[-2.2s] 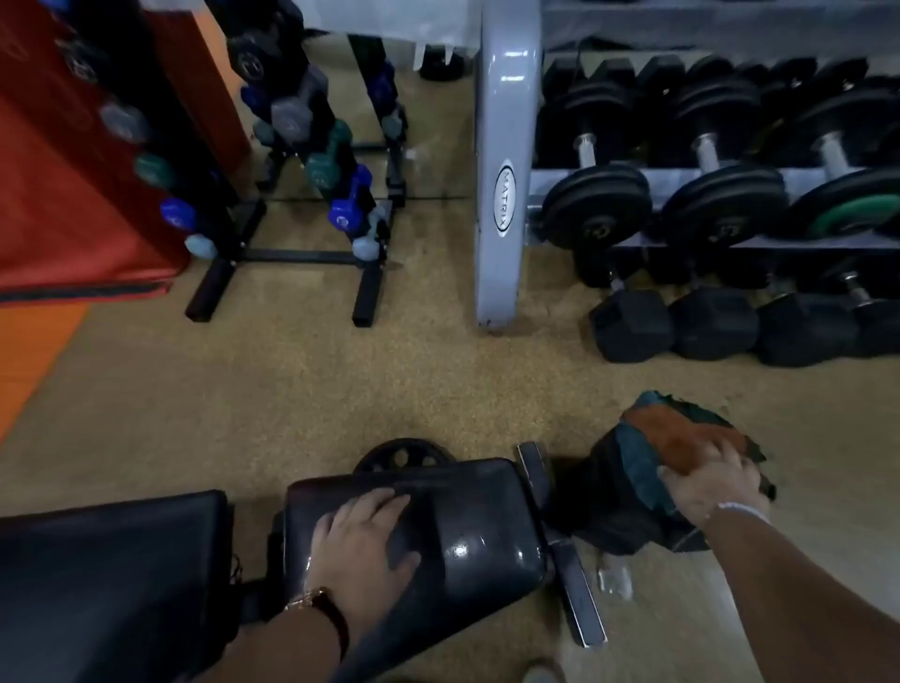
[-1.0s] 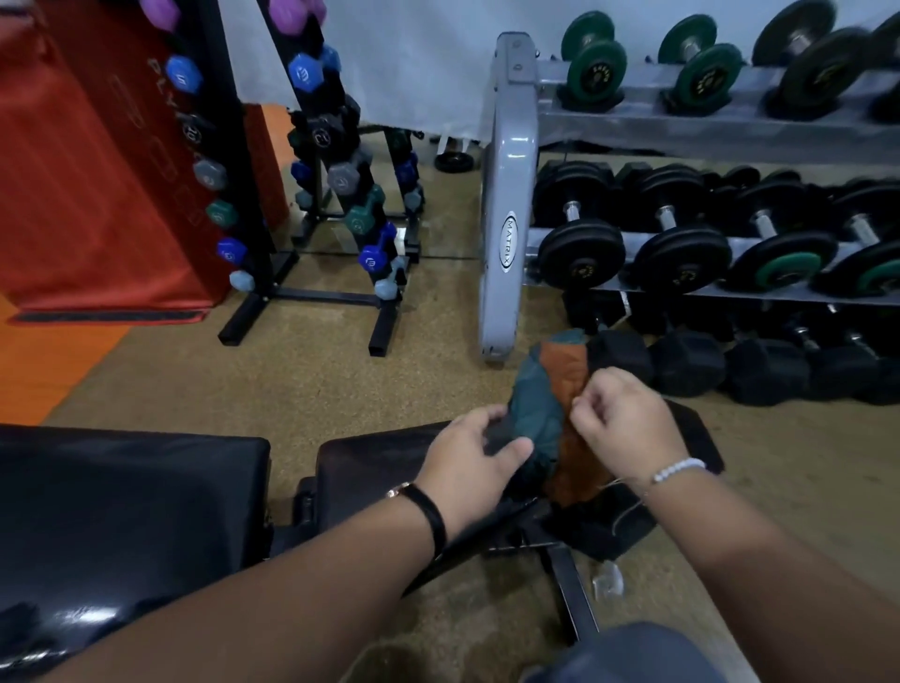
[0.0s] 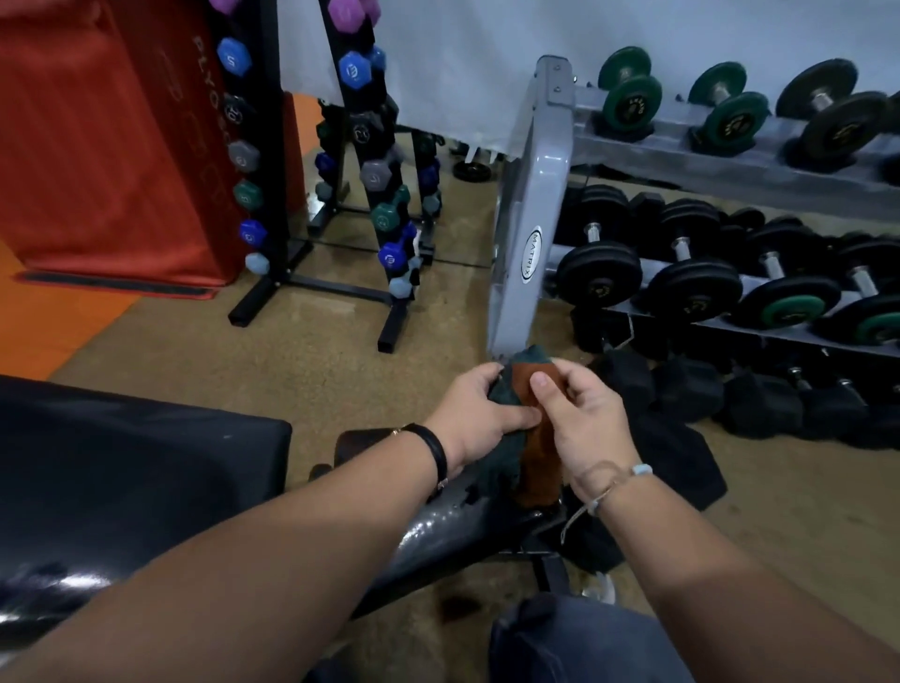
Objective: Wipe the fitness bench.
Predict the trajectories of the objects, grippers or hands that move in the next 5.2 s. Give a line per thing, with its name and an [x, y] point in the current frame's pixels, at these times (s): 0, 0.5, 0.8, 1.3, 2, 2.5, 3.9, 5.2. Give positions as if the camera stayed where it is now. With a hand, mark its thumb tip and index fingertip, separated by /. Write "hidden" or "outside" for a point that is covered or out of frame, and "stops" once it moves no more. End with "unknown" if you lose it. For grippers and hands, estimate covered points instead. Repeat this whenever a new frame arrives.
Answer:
teal and orange rag: [529, 428] [532, 463] [539, 455] [525, 469] [567, 461] [550, 455] [536, 429] [537, 467]
left hand: [540, 417]/[536, 384] [542, 472]/[543, 449] [537, 451]/[536, 432] [520, 442]/[517, 440] [502, 463]/[491, 448] [497, 485]/[484, 435] stops
right hand: [529, 377]/[527, 363] [536, 466]/[532, 422] [548, 462]/[549, 444] [524, 461]/[539, 448] [573, 448]/[576, 429] [546, 455]/[546, 439] [535, 421]/[529, 418] [543, 470]/[531, 462]

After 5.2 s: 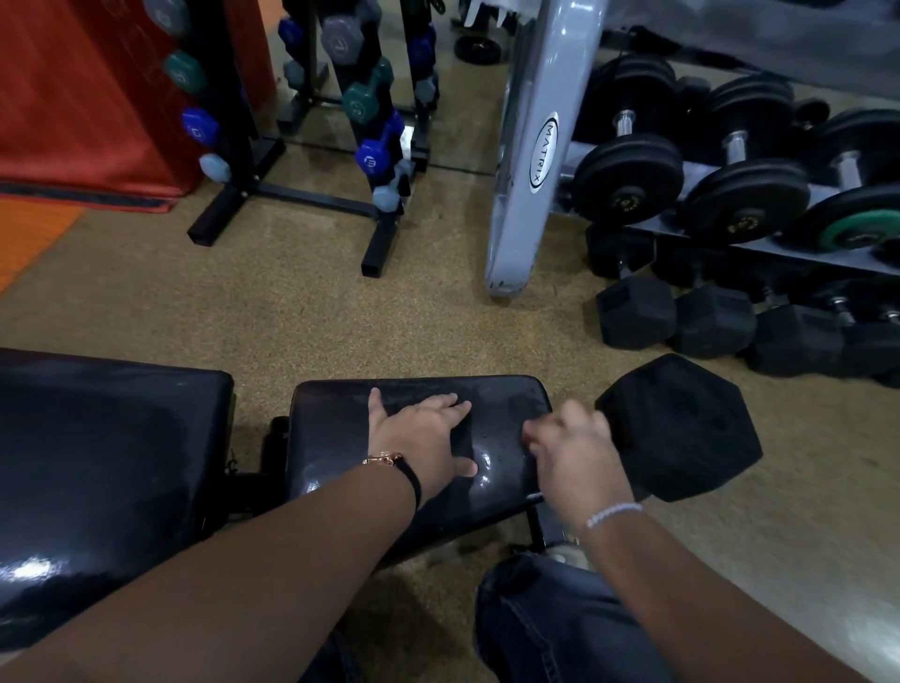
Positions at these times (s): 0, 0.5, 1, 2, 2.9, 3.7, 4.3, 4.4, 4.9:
teal and orange rag: [532, 437] [537, 467] [554, 482] hidden [530, 402] [524, 391] [521, 370] [517, 374] [495, 392]
left hand: [479, 457]/[469, 391] [479, 456]/[469, 390] [479, 455]/[468, 391] [479, 457]/[468, 392] [479, 452]/[469, 388] [479, 454]/[469, 389] [450, 454]/[432, 400] stops
right hand: [539, 440]/[525, 429] [524, 507]/[512, 483] [514, 547]/[494, 523] [517, 431]/[502, 418] [528, 400]/[512, 377] [507, 410]/[497, 398] [502, 382]/[496, 373] [497, 407]/[487, 391] [478, 410]/[467, 400]

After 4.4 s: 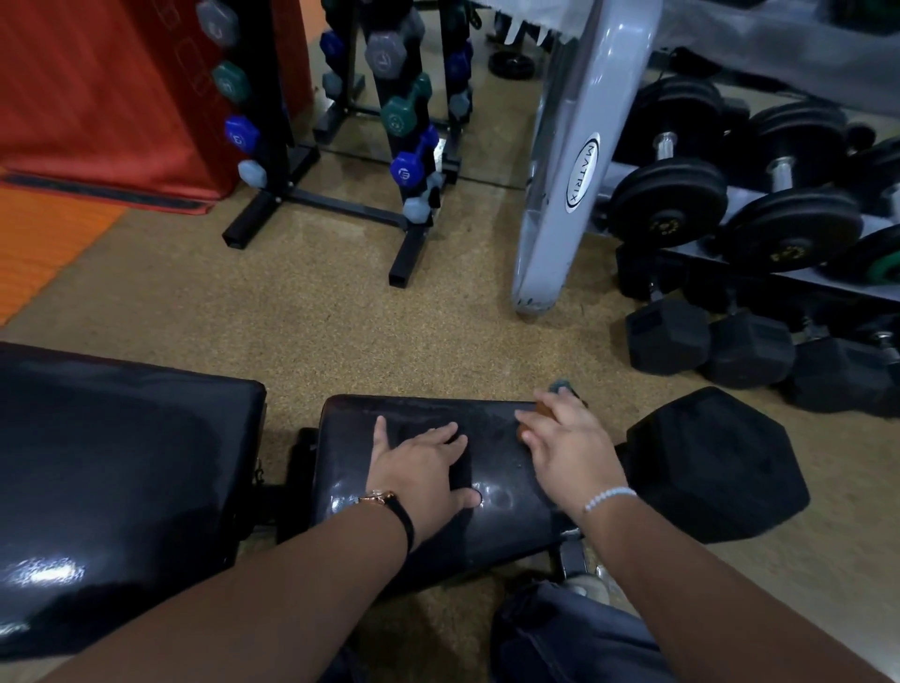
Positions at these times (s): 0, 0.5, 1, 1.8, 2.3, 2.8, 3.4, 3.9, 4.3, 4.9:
teal and orange rag: [554, 403] [531, 420] [532, 421] [542, 416] [544, 425] [525, 465] [537, 511] [509, 538] [497, 537] [509, 547]
left hand: [483, 483]/[467, 423] [480, 481]/[466, 422] [479, 481]/[465, 422] [479, 480]/[465, 423] [479, 481]/[466, 423] [478, 483]/[467, 422] [383, 548]/[382, 491] stops
right hand: [531, 436]/[521, 418] [514, 439]/[502, 426] [525, 419]/[511, 405] [522, 420]/[524, 393] [525, 440]/[538, 406] [507, 488]/[516, 446] [526, 562]/[513, 513] [504, 598]/[479, 554] [482, 561]/[472, 514] [507, 576]/[477, 541]

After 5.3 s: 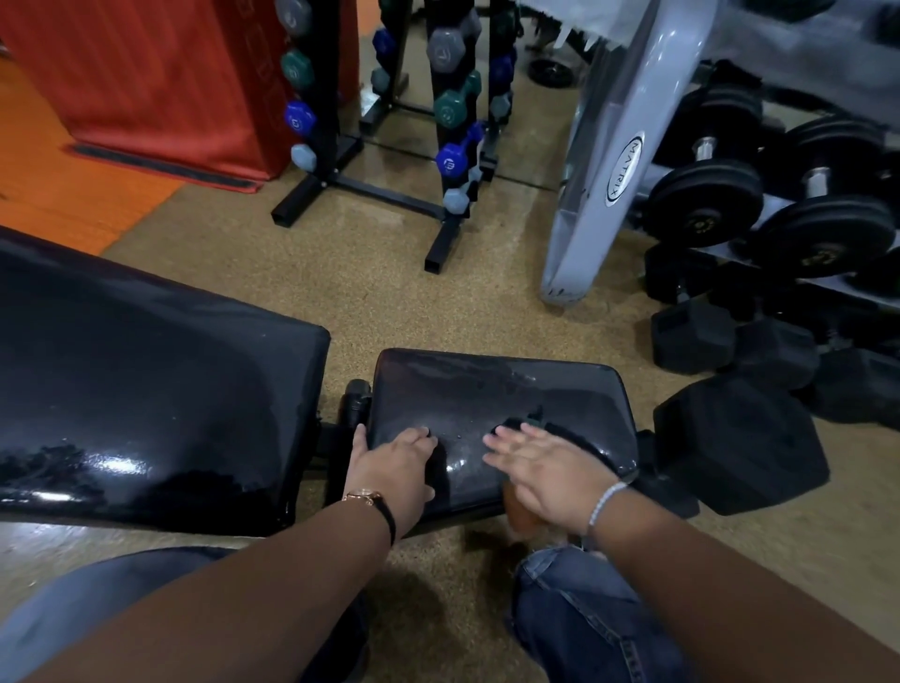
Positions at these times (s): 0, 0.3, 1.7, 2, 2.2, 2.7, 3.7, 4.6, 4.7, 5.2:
teal and orange rag: [522, 496] [526, 466] [522, 428] [505, 421] [528, 385] [510, 373] [466, 474] [468, 457] [451, 493] [439, 522]
left hand: [433, 477]/[435, 426] [433, 476]/[435, 427] [433, 472]/[437, 422] [405, 443]/[400, 395] [406, 443]/[401, 399] [405, 442]/[402, 398] [406, 445]/[401, 401] [366, 430]/[373, 392] [341, 435]/[346, 396] [295, 471]/[303, 444]
right hand: [519, 477]/[494, 460] [501, 482]/[505, 407] [501, 444]/[505, 384] [481, 431]/[486, 379] [510, 384]/[520, 351] [489, 371]/[502, 343] [447, 488]/[432, 435] [449, 474]/[445, 417] [434, 512]/[417, 452] [437, 540]/[392, 490]

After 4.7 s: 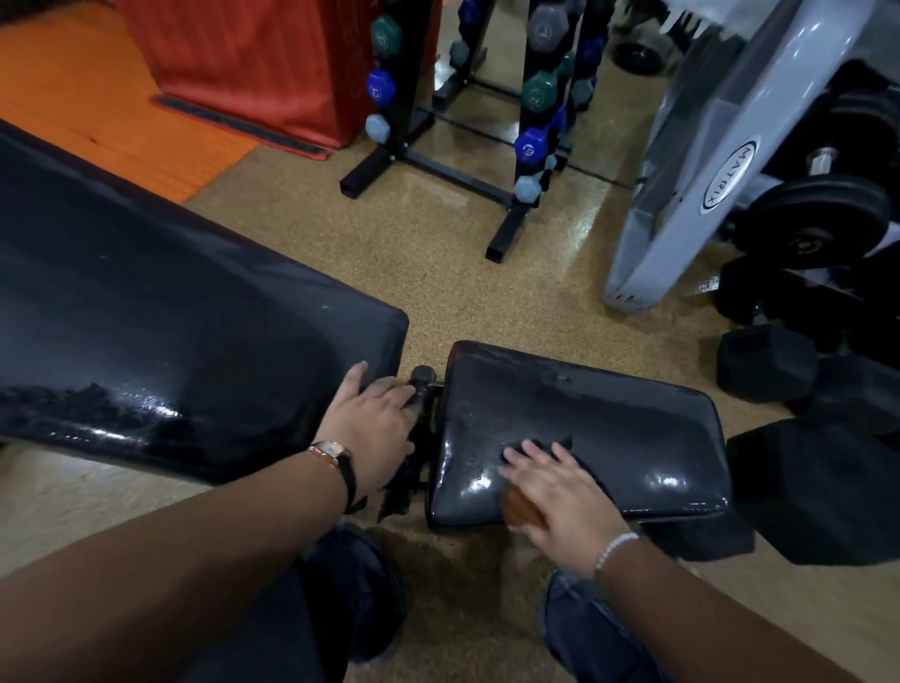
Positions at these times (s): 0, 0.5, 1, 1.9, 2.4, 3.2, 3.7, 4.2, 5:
teal and orange rag: [525, 501] [510, 529] [503, 556] [495, 442] [461, 462] [459, 489] [444, 507] [452, 487] [496, 477]
left hand: [421, 427]/[427, 387] [371, 455]/[382, 429] [352, 452]/[366, 432] [351, 458]/[368, 436] [350, 459]/[367, 436] [350, 454]/[365, 440] stops
right hand: [505, 517]/[492, 454] [505, 545]/[464, 488] [512, 572]/[461, 519] [490, 468]/[480, 430] [441, 490]/[450, 464] [456, 563]/[444, 557] [414, 528]/[416, 494] [433, 517]/[422, 473] [468, 469]/[504, 426]

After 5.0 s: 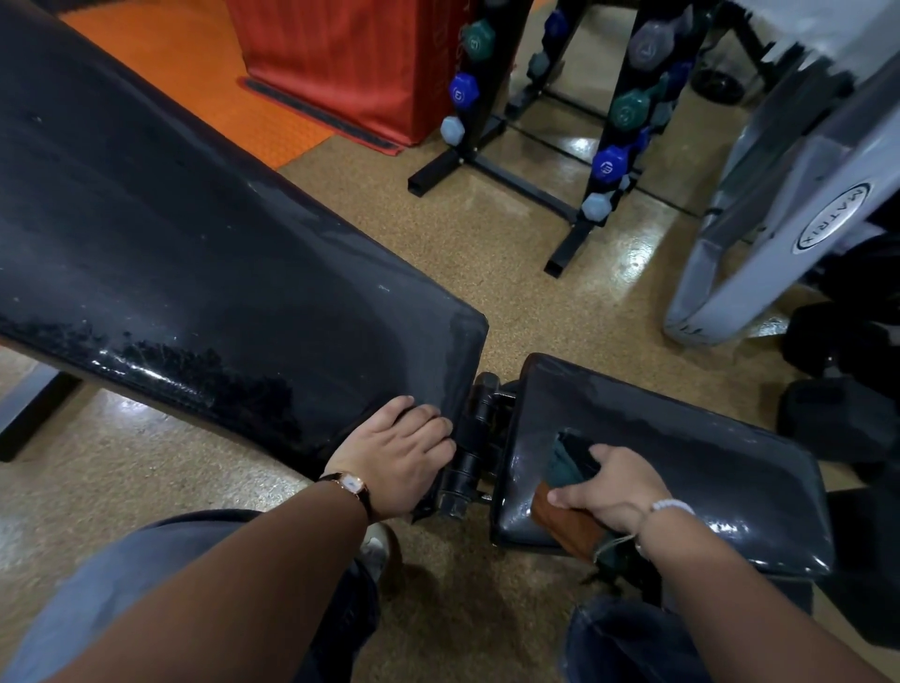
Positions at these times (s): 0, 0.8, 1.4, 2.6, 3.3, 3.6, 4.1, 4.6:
teal and orange rag: [572, 501] [512, 497] [519, 468] [539, 444] [555, 416] [595, 382] [540, 388] [560, 375]
right hand: [546, 489]/[581, 449] [497, 535]/[513, 483] [491, 556]/[489, 522] [527, 454]/[540, 390] [539, 422]/[552, 374] [576, 381]/[600, 364] [524, 400]/[541, 356] [530, 366]/[564, 359]

